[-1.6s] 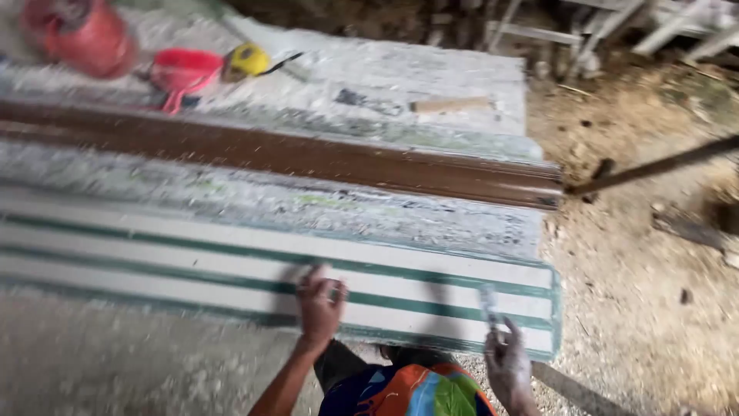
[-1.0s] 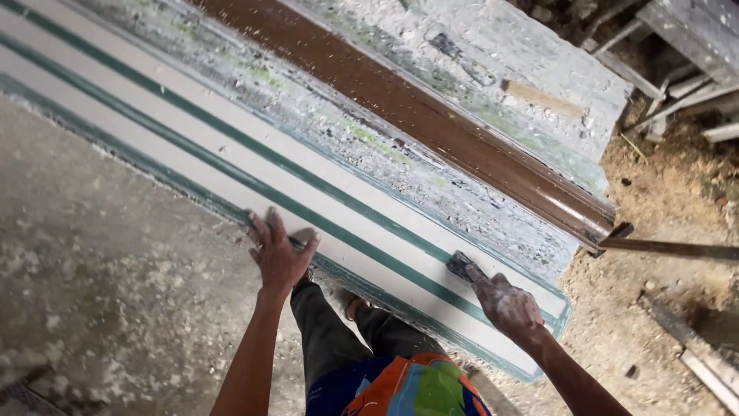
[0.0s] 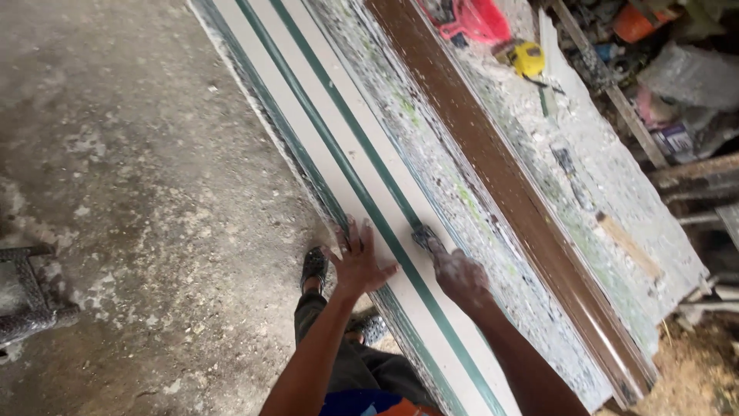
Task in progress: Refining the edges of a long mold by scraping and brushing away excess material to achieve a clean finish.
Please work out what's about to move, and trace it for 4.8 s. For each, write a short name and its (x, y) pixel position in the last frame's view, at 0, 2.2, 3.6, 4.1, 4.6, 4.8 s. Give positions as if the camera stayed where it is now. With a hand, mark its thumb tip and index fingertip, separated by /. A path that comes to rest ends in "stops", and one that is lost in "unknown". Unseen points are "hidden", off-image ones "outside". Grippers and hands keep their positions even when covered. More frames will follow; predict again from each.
metal putty knife with red handle: (435, 247) hidden (391, 124) (378, 112) stops
left hand: (401, 264)/(368, 221) (303, 67)/(289, 46) stops

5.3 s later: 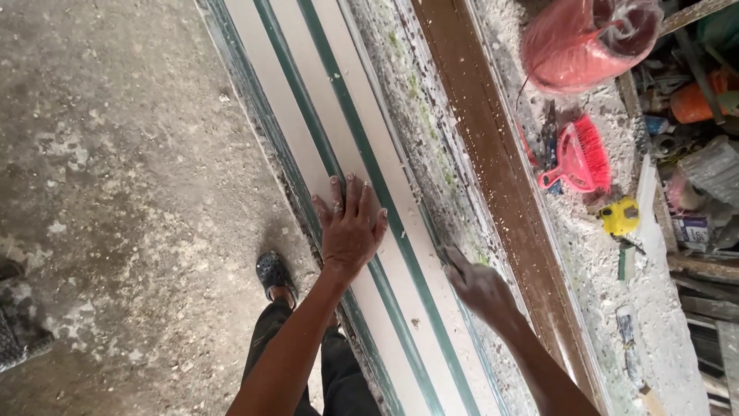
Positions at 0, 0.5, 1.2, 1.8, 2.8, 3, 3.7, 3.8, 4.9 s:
metal putty knife with red handle: (458, 263) (442, 240) (396, 117) (390, 104) (392, 99) (371, 58) outside (356, 3) outside
left hand: (384, 212)/(369, 185) (382, 209)/(368, 181) (377, 204)/(362, 174) (373, 204)/(353, 167) outside outside outside outside outside
right hand: (448, 270)/(448, 256) (432, 243)/(434, 234) (378, 121)/(381, 114) (377, 98)/(375, 87) (383, 94)/(386, 84) (362, 56)/(367, 51) outside outside outside

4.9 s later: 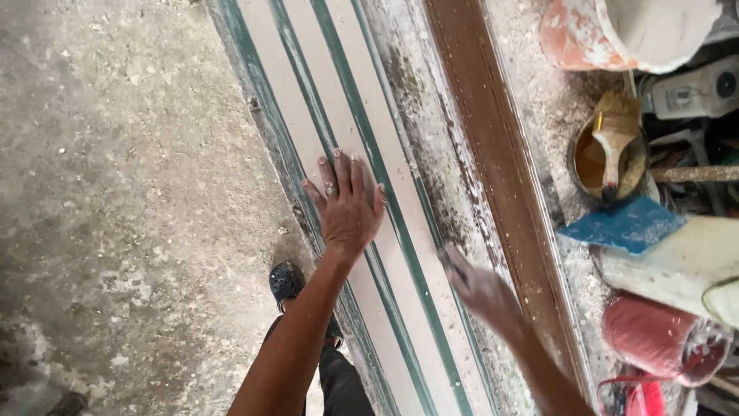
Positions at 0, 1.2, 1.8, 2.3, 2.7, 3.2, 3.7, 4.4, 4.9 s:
metal putty knife with red handle: (458, 267) (426, 157) (389, 67) (384, 40) (374, 15) outside (374, 4) outside (425, 163)
left hand: (381, 185)/(356, 157) (385, 180)/(358, 148) (386, 178)/(358, 145) (389, 183)/(352, 139) (383, 176)/(353, 137) (376, 172)/(345, 129) (381, 180)/(350, 138) (387, 185)/(354, 142) (388, 186)/(360, 147)
right hand: (442, 267)/(447, 259) (415, 154)/(417, 144) (376, 69)/(381, 60) (374, 38)/(371, 26) (363, 14)/(361, 2) outside outside outside (417, 142)/(411, 157)

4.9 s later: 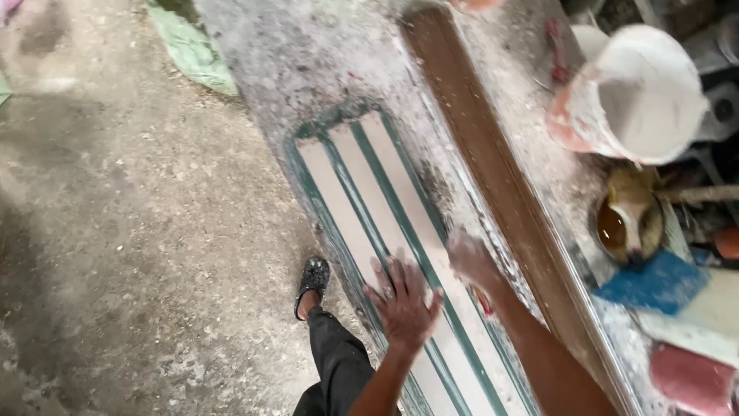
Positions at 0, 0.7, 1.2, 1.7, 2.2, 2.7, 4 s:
metal putty knife with red handle: (464, 257) (464, 248) (429, 177) (421, 173) (481, 272) (543, 368) outside
left hand: (440, 291)/(410, 258) (442, 291)/(410, 262) (443, 294)/(412, 263) (444, 290)/(410, 260) (444, 294)/(411, 264) (442, 292)/(411, 266) outside/(484, 408)
right hand: (455, 239)/(450, 251) (455, 247)/(451, 242) (427, 174)/(419, 163) (423, 166)/(422, 170) (477, 256)/(481, 251) (518, 357)/(512, 341) outside

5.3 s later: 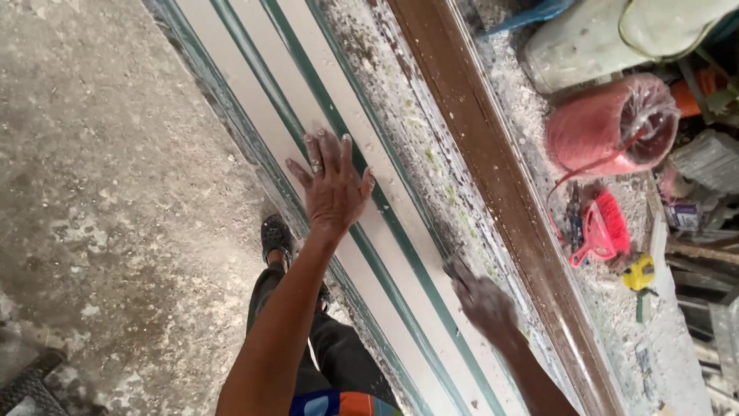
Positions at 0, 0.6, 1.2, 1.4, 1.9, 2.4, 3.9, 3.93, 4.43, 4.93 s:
metal putty knife with red handle: (464, 278) (431, 219) (445, 232) (502, 346) (504, 356) (506, 362) outside outside outside outside
left hand: (373, 168)/(346, 134) (366, 165)/(342, 134) (364, 163)/(341, 132) (370, 165)/(342, 130) (368, 160)/(344, 133) (427, 251)/(411, 221) outside outside outside outside
right hand: (455, 286)/(455, 259) (419, 223)/(427, 214) (449, 244)/(434, 232) (506, 329)/(476, 317) (497, 365)/(494, 357) (519, 382)/(516, 378) outside outside outside outside

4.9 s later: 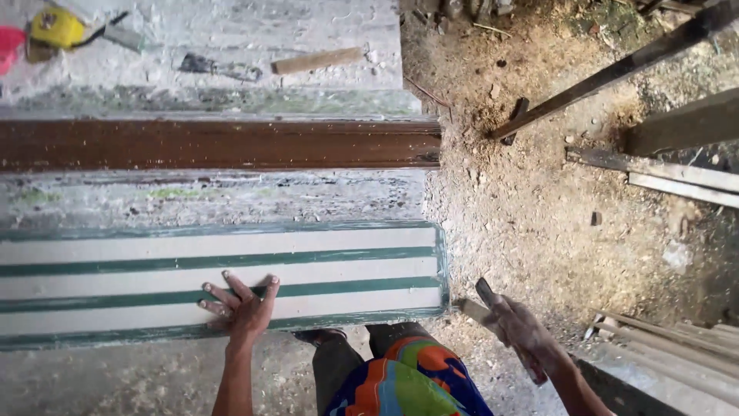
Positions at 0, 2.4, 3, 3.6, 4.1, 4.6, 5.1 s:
metal putty knife with red handle: (499, 309) outside (455, 344) (450, 327) (448, 341) (446, 312) (440, 318)
left hand: (275, 279)/(228, 277) (472, 321)/(463, 285) (315, 348)/(311, 330) (311, 311)/(270, 278) (306, 308)/(269, 286) (311, 312)/(268, 277) (309, 310)/(267, 280)
right hand: (490, 300)/(478, 302) outside (451, 358)/(453, 337) (449, 332)/(432, 348) (445, 360)/(447, 331) (446, 317)/(440, 307) (441, 329)/(438, 310)

